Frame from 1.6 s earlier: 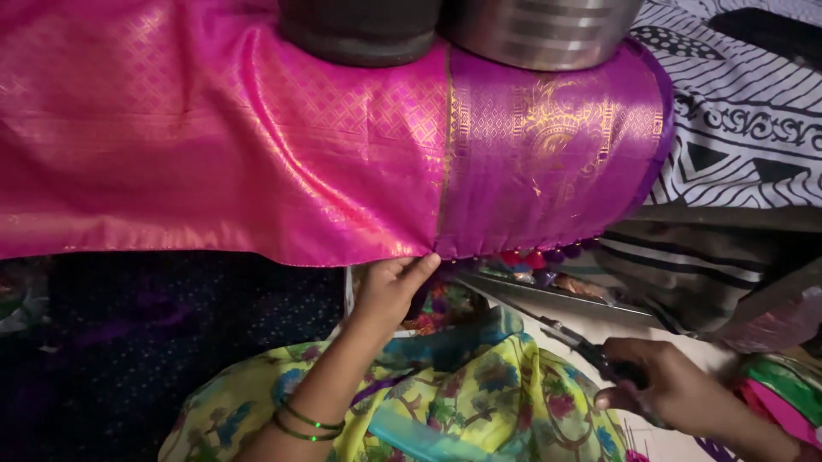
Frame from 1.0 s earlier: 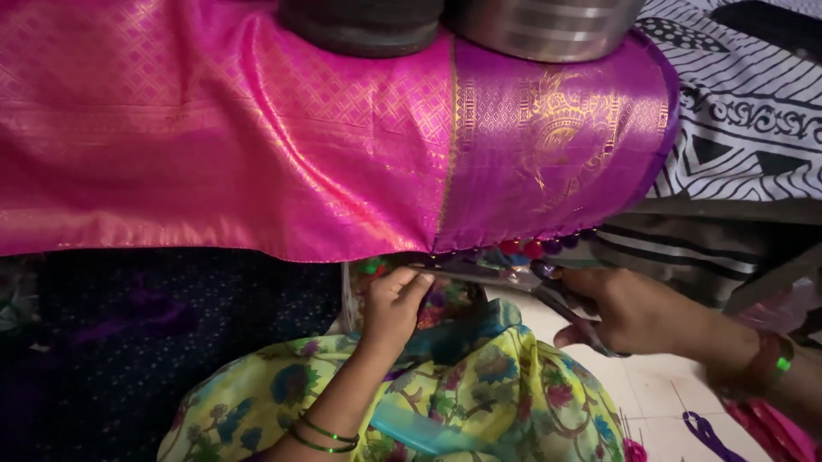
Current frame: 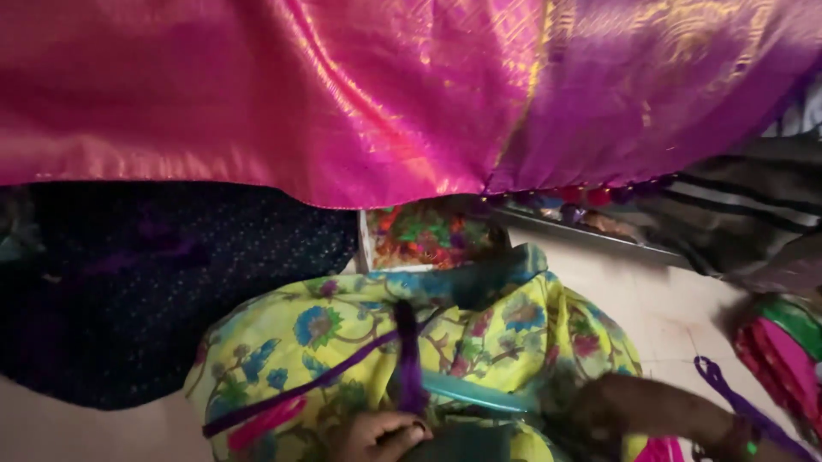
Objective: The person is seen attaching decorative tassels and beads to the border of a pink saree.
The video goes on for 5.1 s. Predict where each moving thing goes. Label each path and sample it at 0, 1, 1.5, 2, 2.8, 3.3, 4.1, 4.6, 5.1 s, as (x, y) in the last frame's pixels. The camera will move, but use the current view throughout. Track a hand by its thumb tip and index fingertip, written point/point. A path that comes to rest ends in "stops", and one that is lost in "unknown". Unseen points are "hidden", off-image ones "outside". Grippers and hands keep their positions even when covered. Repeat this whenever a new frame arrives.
short purple thread bundle: (408, 359) hidden hidden (615, 370) stops
pink tassel thread bundle: hidden hidden hidden hidden hidden hidden (458, 287) (465, 289) (473, 292)
pink and purple saree: (398, 83) (398, 83) (398, 83) (398, 83) (421, 73) (436, 77) (393, 67) (399, 27) (388, 21)
left hand: (416, 431)/(422, 433) (353, 263)/(340, 230) (322, 391)/(320, 383) (381, 414)/(375, 407) (494, 240)/(487, 231) (457, 244)/(455, 231) (463, 258)/(474, 260) (486, 258)/(500, 255) (475, 252)/(499, 264)
right hand: (586, 419)/(573, 416) (603, 248)/(603, 238) (634, 331)/(622, 310) (467, 396)/(453, 384) (538, 295)/(533, 283) (495, 275)/(483, 266) (480, 279)/(474, 267) (519, 268)/(526, 248) (530, 243)/(544, 242)

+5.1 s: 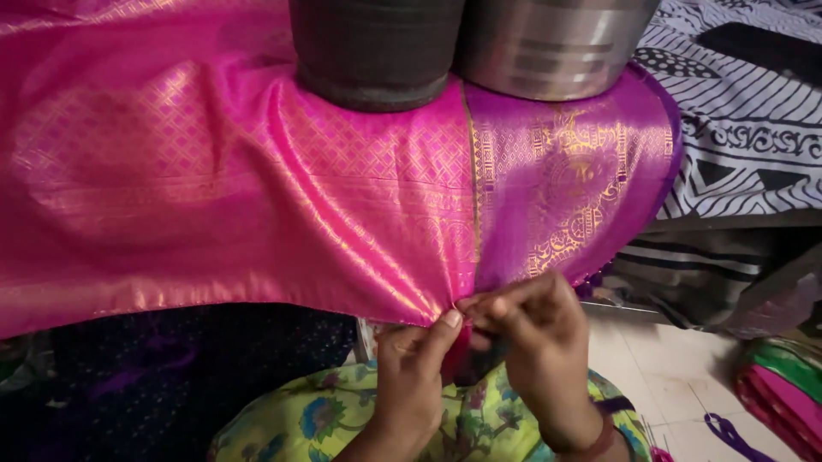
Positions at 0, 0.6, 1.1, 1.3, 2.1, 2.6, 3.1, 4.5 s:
light blue tail comb: (442, 449) (442, 449) (442, 449) (442, 449) (442, 449) (434, 452) (427, 454) (501, 340)
pink tassel thread bundle: (456, 349) (472, 296) (454, 347) (447, 331) (435, 321) (431, 309) stops
pink and purple saree: (372, 205) (367, 209) (385, 210) (386, 209) (381, 247) (376, 219) (363, 192) (347, 197)
left hand: (453, 315)/(474, 323) (444, 299)/(464, 293) (440, 329)/(451, 314) (444, 323)/(458, 326) (429, 297)/(432, 285) (433, 280)/(431, 258) (431, 280)/(439, 277) (429, 287)/(442, 298)
right hand: (495, 303)/(505, 301) (541, 254)/(556, 252) (480, 408)/(488, 393) (460, 419)/(440, 399) (447, 321)/(440, 323) outside outside/(430, 436) (502, 364)/(459, 327)

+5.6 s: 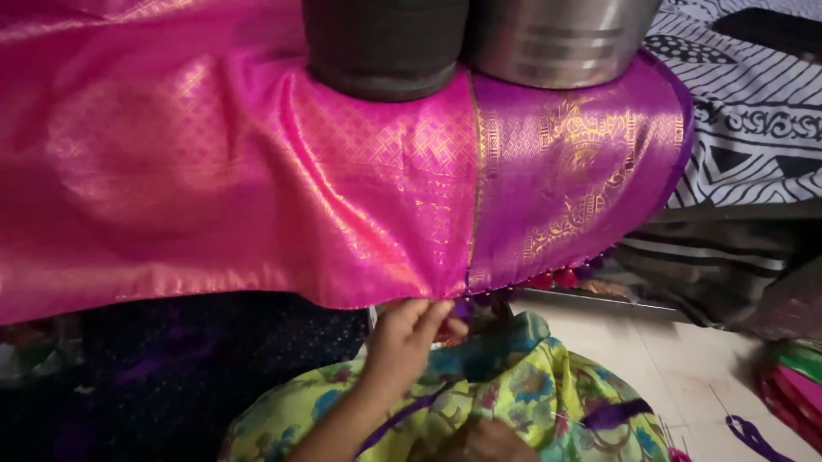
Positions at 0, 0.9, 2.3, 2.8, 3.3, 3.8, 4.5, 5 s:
thin gold thread: hidden hidden hidden (489, 331) (479, 361) stops
pink and purple saree: (375, 193) (366, 204) (379, 201) (382, 207) (397, 205) (398, 199) (406, 208) (403, 209)
left hand: (447, 305)/(456, 311) (453, 313)/(459, 310) (461, 306)/(465, 313) (467, 313)/(476, 310) (453, 303)/(461, 312) (455, 300)/(465, 304) (461, 303)/(469, 317) (459, 304)/(469, 315)

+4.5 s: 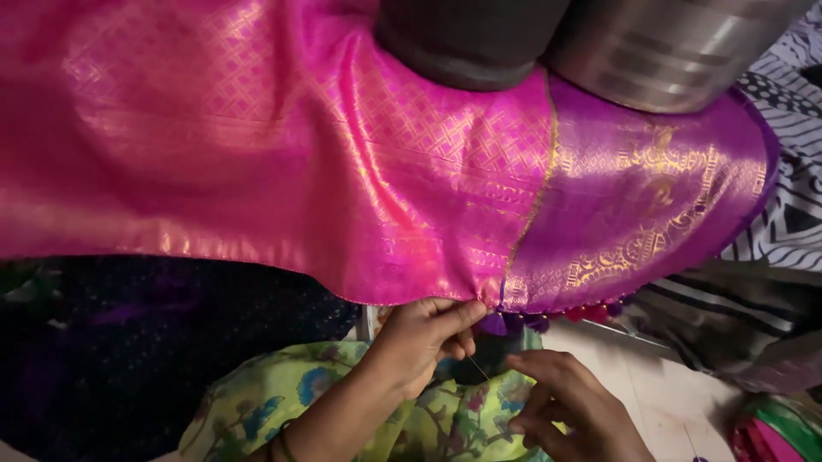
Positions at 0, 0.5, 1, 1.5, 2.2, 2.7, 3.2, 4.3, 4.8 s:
left hand: (475, 305)/(480, 321) (473, 307)/(482, 319) (488, 335)/(495, 332) (475, 321)/(479, 315) (462, 321)/(468, 320) (458, 323)/(458, 311) (460, 324)/(462, 319) (456, 321)/(460, 314) (449, 321)/(450, 316)
right hand: (518, 426)/(509, 358) (533, 433)/(513, 373) (522, 327)/(517, 318) (520, 351)/(501, 334) (438, 340)/(372, 314) (446, 307)/(407, 265) (505, 336)/(498, 318) (484, 335)/(486, 320) (496, 330)/(465, 309)

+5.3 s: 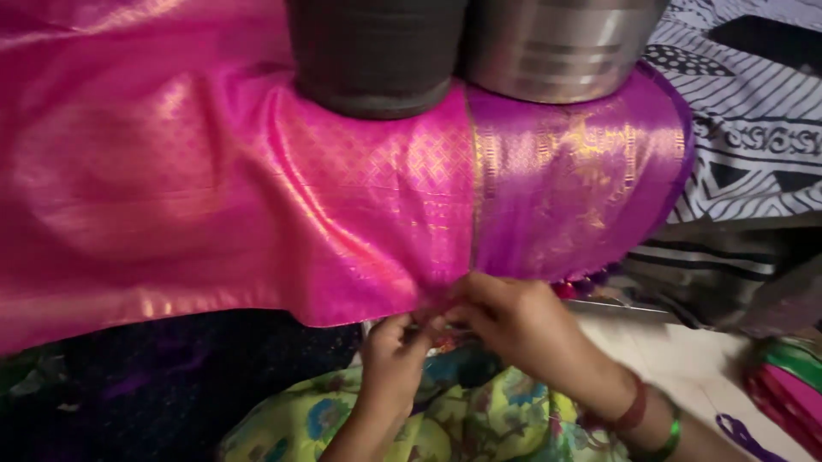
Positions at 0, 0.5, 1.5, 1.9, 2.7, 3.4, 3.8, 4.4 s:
pink tassel thread bundle: (441, 336) (447, 335) (451, 339) (442, 330) (461, 337) hidden hidden hidden
left hand: (437, 320)/(435, 314) (452, 335)/(438, 332) (428, 327)/(439, 325) (424, 323)/(423, 311) (450, 350)/(446, 347) (456, 347)/(453, 342) (444, 345)/(444, 342) (449, 358)/(453, 353)
right hand: (456, 316)/(448, 303) (462, 317)/(456, 322) (459, 322)/(456, 324) (458, 325)/(456, 322) (499, 334)/(483, 318) (483, 348)/(465, 327) (471, 360)/(447, 328) (479, 314)/(473, 303)

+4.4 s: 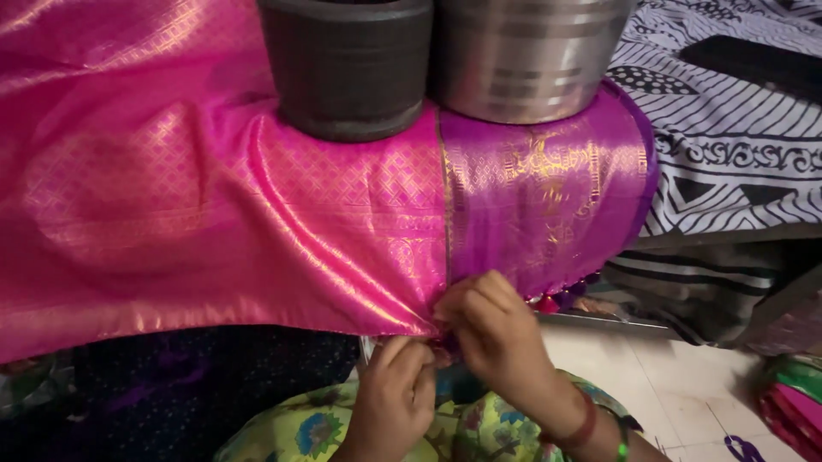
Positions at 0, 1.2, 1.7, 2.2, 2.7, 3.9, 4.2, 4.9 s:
pink tassel thread bundle: hidden (430, 336) (424, 338) (419, 341) (429, 342) (430, 352) (431, 354) hidden
thin gold thread: hidden (436, 324) (430, 327) (424, 329) (424, 330) hidden hidden (446, 353)
left hand: (429, 365)/(432, 360) (412, 339)/(417, 320) (402, 336)/(404, 326) (406, 332)/(402, 328) (405, 324)/(401, 326) (419, 349)/(414, 340) (420, 350)/(413, 343) (435, 356)/(433, 350)
right hand: (454, 320)/(447, 310) (455, 343)/(456, 330) (452, 339)/(450, 329) (450, 343)/(443, 330) (464, 351)/(445, 330) (448, 363)/(423, 329) (451, 348)/(440, 324) (458, 363)/(456, 342)

